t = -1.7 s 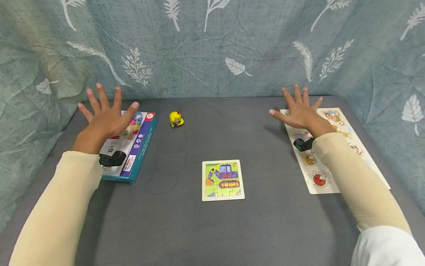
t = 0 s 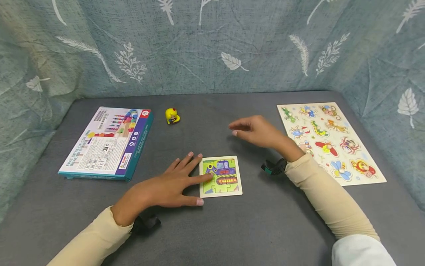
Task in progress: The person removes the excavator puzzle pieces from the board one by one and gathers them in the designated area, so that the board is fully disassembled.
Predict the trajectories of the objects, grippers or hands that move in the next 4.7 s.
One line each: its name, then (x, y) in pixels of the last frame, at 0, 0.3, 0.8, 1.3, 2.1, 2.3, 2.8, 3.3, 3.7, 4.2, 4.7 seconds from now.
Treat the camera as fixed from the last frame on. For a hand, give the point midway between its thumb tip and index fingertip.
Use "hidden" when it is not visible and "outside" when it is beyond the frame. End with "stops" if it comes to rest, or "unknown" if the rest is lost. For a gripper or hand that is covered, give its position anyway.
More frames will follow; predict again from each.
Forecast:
right hand: (223, 130) (216, 137) (205, 148) (200, 159) (195, 161) stops

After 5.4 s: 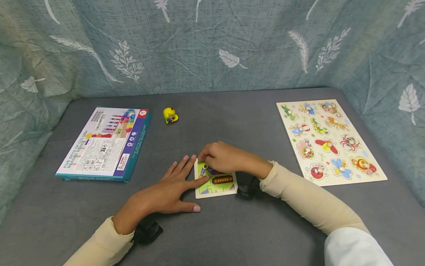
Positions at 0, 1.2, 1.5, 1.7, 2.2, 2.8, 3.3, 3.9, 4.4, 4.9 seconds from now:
green jigsaw piece with excavator arm: (203, 167) (203, 167) (203, 167) (203, 167) (203, 167) (203, 165) (203, 165) (204, 167) (210, 164) (220, 157)
right hand: (194, 158) (191, 161) (191, 162) (192, 162) (189, 162) (192, 161) (195, 163) (192, 163) (199, 159) (208, 153)

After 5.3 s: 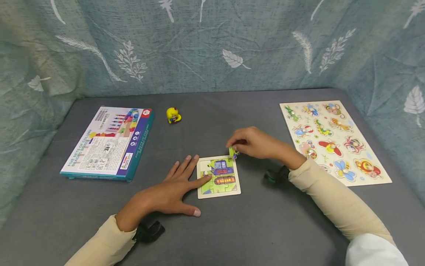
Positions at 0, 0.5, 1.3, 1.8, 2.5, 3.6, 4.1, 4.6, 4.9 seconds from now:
green jigsaw piece with excavator arm: (233, 153) (239, 150) (242, 154) stops
right hand: (221, 147) (229, 145) (231, 149) (232, 150) (228, 146) (207, 159) (205, 161) stops

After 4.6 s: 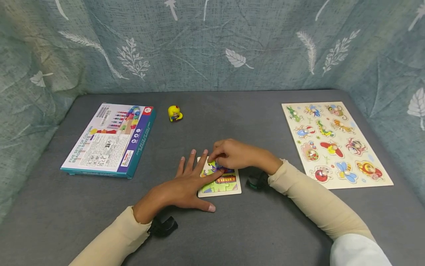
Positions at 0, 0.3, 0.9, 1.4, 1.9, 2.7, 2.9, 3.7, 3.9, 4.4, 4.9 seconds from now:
jigsaw piece with purple cab window: (215, 165) (215, 165) (215, 164) (215, 164) (214, 164) (215, 162) (215, 163) (219, 157) (223, 154) (236, 149) (249, 149)
right hand: (204, 160) (204, 161) (203, 162) (204, 161) (203, 160) (205, 158) (205, 160) (209, 151) (212, 149) (225, 142) (237, 143)

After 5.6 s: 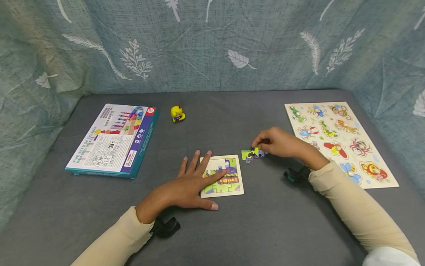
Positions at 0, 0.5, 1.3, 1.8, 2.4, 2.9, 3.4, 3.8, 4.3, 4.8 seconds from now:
right hand: (247, 147) (248, 148) (248, 148) (247, 147) (241, 145) (235, 148) (226, 152) (223, 156) (220, 159) (219, 161)

